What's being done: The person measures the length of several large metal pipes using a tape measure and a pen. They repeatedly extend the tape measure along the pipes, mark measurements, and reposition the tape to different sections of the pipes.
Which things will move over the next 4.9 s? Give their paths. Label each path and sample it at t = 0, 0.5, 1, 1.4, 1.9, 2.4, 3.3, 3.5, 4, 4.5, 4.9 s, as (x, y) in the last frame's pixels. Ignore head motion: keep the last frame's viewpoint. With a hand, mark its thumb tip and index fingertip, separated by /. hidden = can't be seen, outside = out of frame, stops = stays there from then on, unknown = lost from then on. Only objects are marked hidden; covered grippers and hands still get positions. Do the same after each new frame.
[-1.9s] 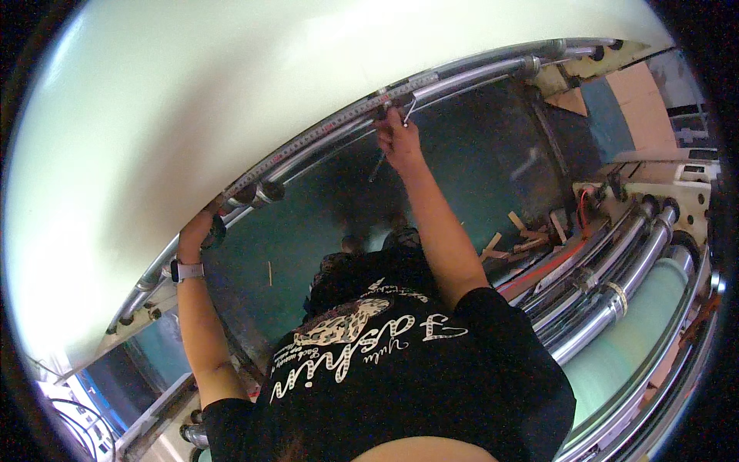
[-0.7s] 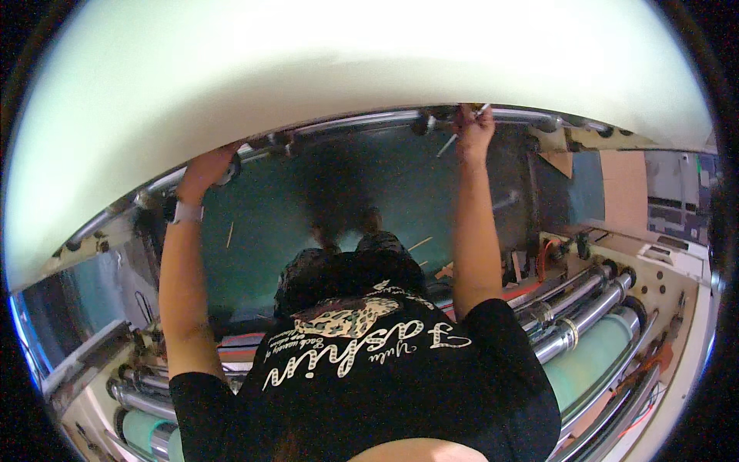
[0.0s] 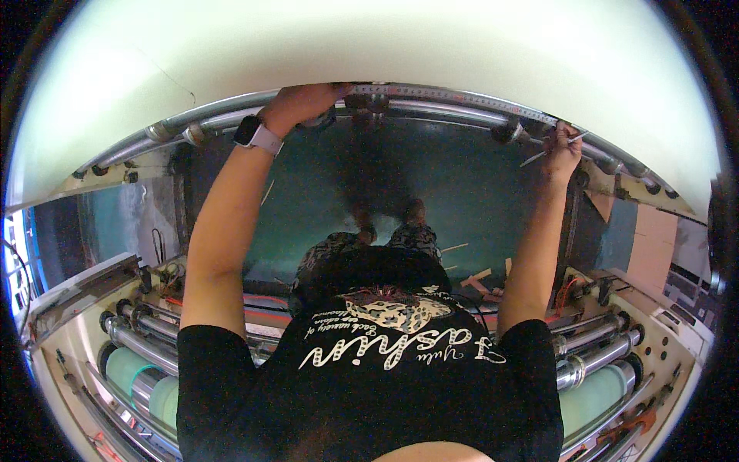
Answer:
green tape measure: (320, 118) (320, 113) (319, 112) (319, 111) (323, 113) (336, 117) (344, 117) (345, 116) (344, 115) (330, 120) (330, 120)
metal hex key: (551, 148) (552, 149) (554, 149) (556, 149) (557, 151) (555, 150) (557, 149) (558, 148) (555, 149) (515, 157) (515, 154)
left hand: (352, 85)/(349, 70) (357, 85)/(351, 68) (357, 84)/(354, 72) (355, 82)/(349, 70) (355, 83)/(350, 74) (372, 86)/(370, 77) (377, 86)/(365, 83) (376, 85)/(365, 81) (383, 86)/(369, 80) (368, 84)/(358, 75) (364, 86)/(356, 74)
right hand: (560, 123)/(561, 126) (562, 126)/(562, 128) (564, 125)/(563, 127) (563, 125)/(562, 125) (564, 125)/(564, 127) (562, 125)/(562, 126) (564, 124)/(563, 124) (564, 124)/(563, 125) (561, 123)/(562, 126) (542, 131)/(530, 134) (543, 130)/(532, 131)

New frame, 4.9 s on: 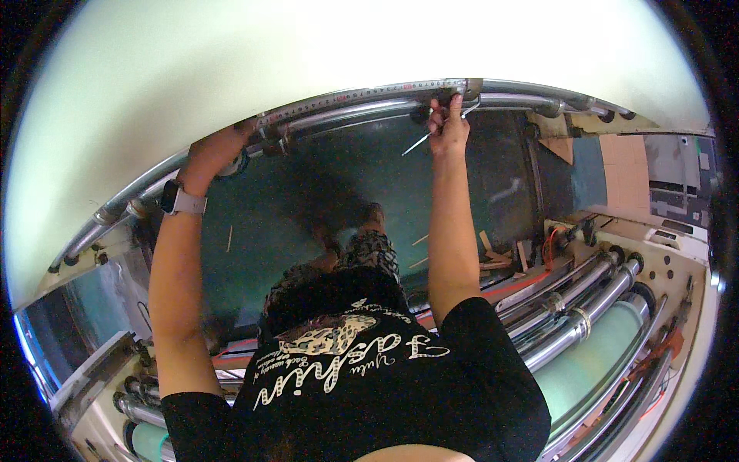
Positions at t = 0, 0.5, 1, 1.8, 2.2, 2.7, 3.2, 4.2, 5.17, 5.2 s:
green tape measure: (233, 164) (233, 162) (232, 165) (242, 159) (245, 160) (246, 160) (235, 164) (281, 280) (309, 272) (309, 271)
metal hex key: (435, 131) (435, 131) (466, 115) (473, 114) (471, 113) (472, 111) (470, 109) (480, 96) (474, 144) (475, 142)
left hand: (253, 121)/(246, 111) (253, 119)/(246, 115) (253, 121)/(245, 106) (263, 115)/(253, 99) (264, 118)/(255, 100) (261, 120)/(254, 107) (257, 119)/(249, 108) (284, 258)/(282, 261) (312, 250)/(308, 254) (311, 249)/(308, 254)
right hand: (458, 96)/(447, 101) (457, 96)/(446, 101) (468, 82)/(469, 87) (472, 85)/(475, 86) (476, 80)/(477, 85) (476, 80)/(478, 86) (468, 81)/(472, 84) (484, 112)/(489, 105) (480, 152)/(474, 151) (482, 149)/(474, 149)

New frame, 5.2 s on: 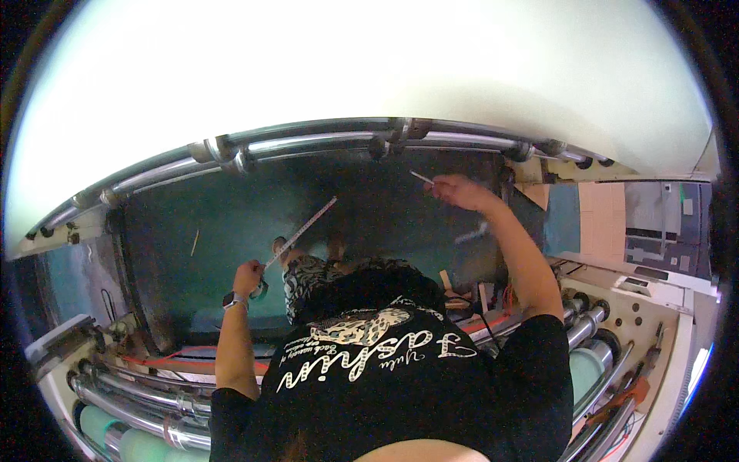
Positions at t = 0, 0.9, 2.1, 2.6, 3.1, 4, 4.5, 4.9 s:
green tape measure: (257, 288) (261, 297) (215, 299) (208, 272) (203, 261) (219, 223) (224, 208) (218, 187)
metal hex key: (428, 181) (437, 129) (433, 156) (425, 153) (435, 154) (391, 228) (411, 151) (408, 151)
left hand: (262, 267)/(259, 271) (264, 278)/(260, 280) (220, 279)/(219, 279) (214, 250)/(215, 251) (214, 238)/(211, 238) (226, 205)/(225, 203) (232, 187)/(230, 185) (235, 163)/(231, 162)
right hand: (434, 190)/(427, 189) (447, 125)/(446, 110) (430, 150)/(435, 155) (426, 152)/(426, 157) (421, 158)/(434, 151) (382, 224)/(380, 238) (395, 152)/(393, 153) (395, 143)/(397, 144)

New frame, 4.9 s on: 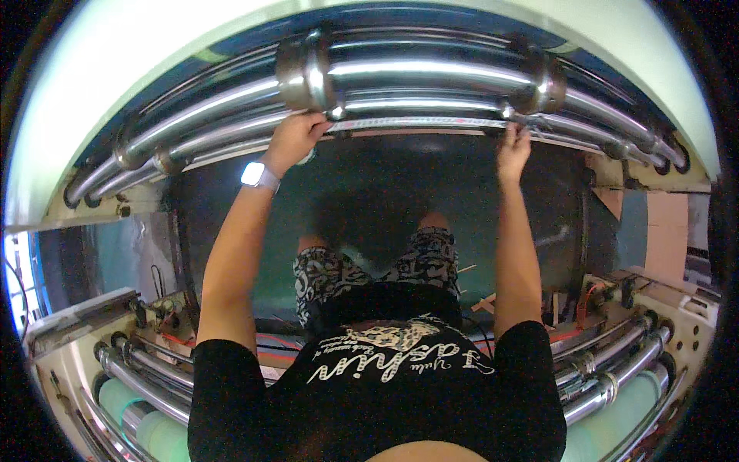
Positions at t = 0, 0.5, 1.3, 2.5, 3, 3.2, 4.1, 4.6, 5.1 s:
metal hex key: (521, 134) (532, 137) (489, 156) (536, 134) (530, 141) (515, 151) (493, 153) (530, 134) (526, 138)
right hand: (508, 124)/(508, 126) (521, 123)/(520, 128) (507, 133)/(489, 136) (514, 126)/(517, 131) (520, 126)/(519, 130) (516, 129)/(512, 139) (509, 132)/(491, 136) (512, 125)/(513, 130) (516, 124)/(517, 130)

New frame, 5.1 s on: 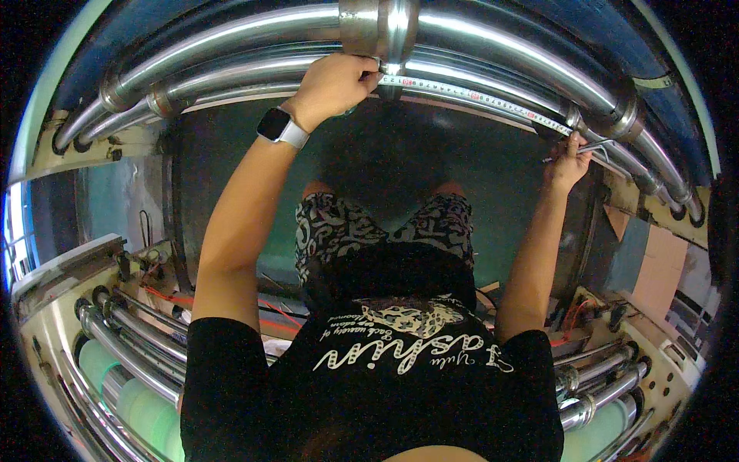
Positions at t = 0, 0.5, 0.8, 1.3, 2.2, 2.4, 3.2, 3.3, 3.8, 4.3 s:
green tape measure: (346, 110) (335, 107) (336, 107) (338, 106) (348, 108) (349, 107) (352, 105) (354, 105) (355, 104) (351, 142)
metal hex key: (581, 150) (546, 159) (539, 154) (538, 155) (578, 152) (579, 153) (579, 150) (579, 150) (580, 150) (580, 163)
left hand: (379, 77)/(371, 76) (371, 76)/(367, 72) (369, 78)/(366, 73) (369, 77)/(365, 73) (377, 75)/(370, 76) (380, 76)/(375, 73) (389, 74)/(377, 70) (391, 73)/(377, 70) (389, 74)/(378, 67) (377, 121)/(368, 118)
right hand: (575, 133)/(574, 139) (555, 139)/(548, 146) (558, 137)/(542, 135) (560, 136)/(545, 139) (577, 133)/(576, 144) (577, 134)/(576, 144) (578, 133)/(576, 143) (577, 133)/(576, 143) (577, 132)/(576, 142) (575, 169)/(565, 166)

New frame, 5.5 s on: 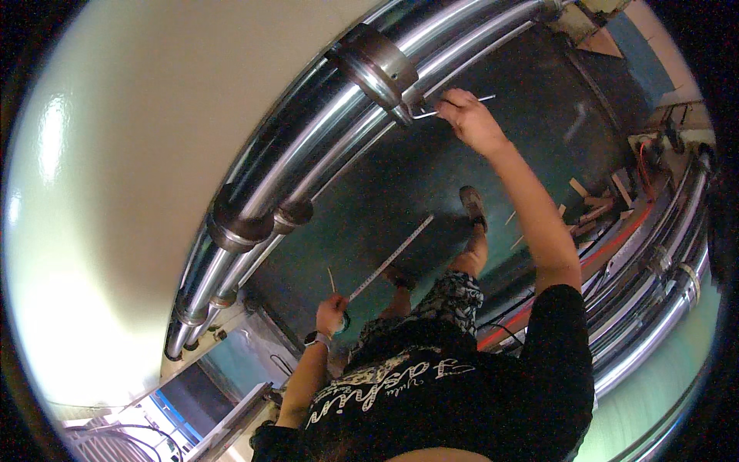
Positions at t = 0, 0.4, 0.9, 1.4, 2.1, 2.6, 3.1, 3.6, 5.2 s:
green tape measure: (342, 321) (343, 323) (351, 317) (337, 329) (348, 284) (346, 271) (409, 234) (366, 251) (423, 206)
metal hex key: (454, 106) (453, 97) (429, 114) (420, 126) (471, 351) (460, 356) (467, 322) (431, 361) (433, 327)
left hand: (346, 300)/(341, 303) (346, 305)/(344, 306) (357, 296)/(356, 298) (349, 313)/(343, 313) (365, 270)/(358, 273) (363, 255)/(355, 259) (428, 222)/(419, 223) (386, 242)/(379, 243) (437, 225)/(435, 215)
right hand: (452, 116)/(439, 108) (448, 114)/(438, 107) (430, 123)/(435, 125) (420, 134)/(418, 132) (472, 346)/(471, 351) (460, 339)/(462, 343) (462, 325)/(464, 326) (425, 366)/(425, 367) (423, 334)/(425, 333)

